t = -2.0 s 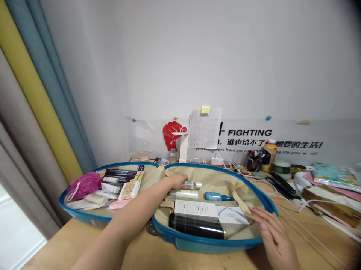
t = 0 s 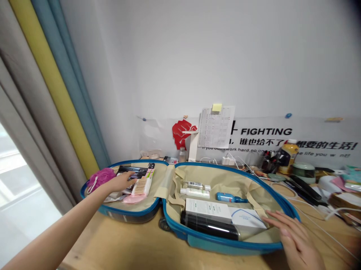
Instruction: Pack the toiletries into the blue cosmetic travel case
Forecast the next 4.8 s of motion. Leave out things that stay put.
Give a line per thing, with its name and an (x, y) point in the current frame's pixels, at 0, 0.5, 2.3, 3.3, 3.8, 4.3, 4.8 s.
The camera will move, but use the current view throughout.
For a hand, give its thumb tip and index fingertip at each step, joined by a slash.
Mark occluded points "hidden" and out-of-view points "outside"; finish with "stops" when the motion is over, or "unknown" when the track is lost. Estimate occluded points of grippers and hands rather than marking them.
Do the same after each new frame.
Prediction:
pack of cotton swabs: (142, 186) hidden (256, 221) (249, 223) stops
green and pink flat packet: hidden hidden (143, 182) (144, 183) (148, 174) (210, 201) (211, 206)

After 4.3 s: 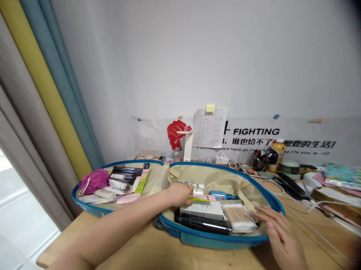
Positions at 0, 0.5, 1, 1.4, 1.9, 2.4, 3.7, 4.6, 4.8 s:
green and pink flat packet: (141, 182) (141, 182) (141, 182) (142, 181) (143, 180) (148, 178) (204, 209) (201, 207) (201, 207)
left hand: (193, 203)/(191, 194) (195, 205)/(193, 198) (197, 205)/(194, 199) (168, 171)/(166, 166) (146, 183)/(142, 181) (148, 184)/(145, 182) (194, 210)/(192, 200) (143, 179)/(140, 175) (143, 179)/(140, 175)

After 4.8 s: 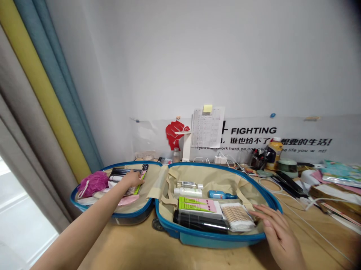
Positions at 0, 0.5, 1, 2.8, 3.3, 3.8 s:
green and pink flat packet: (140, 181) (144, 179) (203, 200) (198, 211) stops
small white and orange box: (135, 185) (135, 185) (135, 185) (137, 183) (138, 181) (177, 168)
left hand: (142, 180)/(139, 176) (149, 178)/(146, 175) (197, 204)/(199, 196) (138, 183)/(135, 179) (137, 183)/(134, 180) (175, 171)/(174, 165)

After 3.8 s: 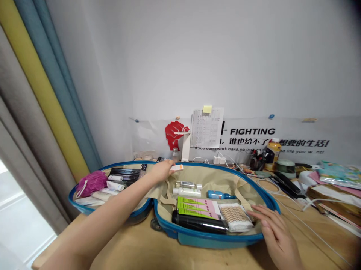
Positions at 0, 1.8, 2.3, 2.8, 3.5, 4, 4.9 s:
small white and orange box: (177, 168) (185, 179) stops
cream-coloured tube: (101, 196) (101, 196) (101, 196) (101, 196) (102, 195) (123, 175) (191, 194)

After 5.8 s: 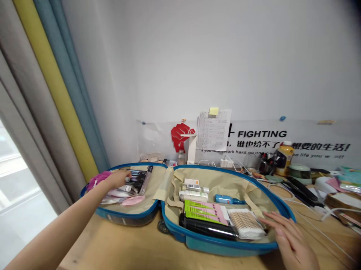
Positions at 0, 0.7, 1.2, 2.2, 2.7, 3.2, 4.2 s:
white tube with dark band: (124, 187) (139, 168) (193, 190) stops
small white tube: (123, 179) (123, 179) (123, 179) (123, 179) (125, 178) (126, 178) (191, 182)
left hand: (133, 180)/(133, 177) (135, 170)/(138, 168) (189, 191)/(189, 187) (160, 168)/(159, 165) (129, 177)/(127, 173) (129, 178)/(126, 175) (192, 186)/(193, 181)

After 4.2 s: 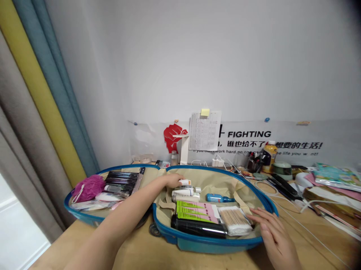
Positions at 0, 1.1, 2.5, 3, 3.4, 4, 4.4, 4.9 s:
slim pale cosmetic tube: hidden hidden (143, 160) (182, 180) stops
left hand: (184, 186)/(185, 182) (156, 162)/(157, 160) (142, 167)/(142, 162) (182, 181)/(182, 176) (184, 184)/(184, 180) (168, 178)/(173, 177) (129, 193)/(130, 188) (128, 200)/(128, 196)

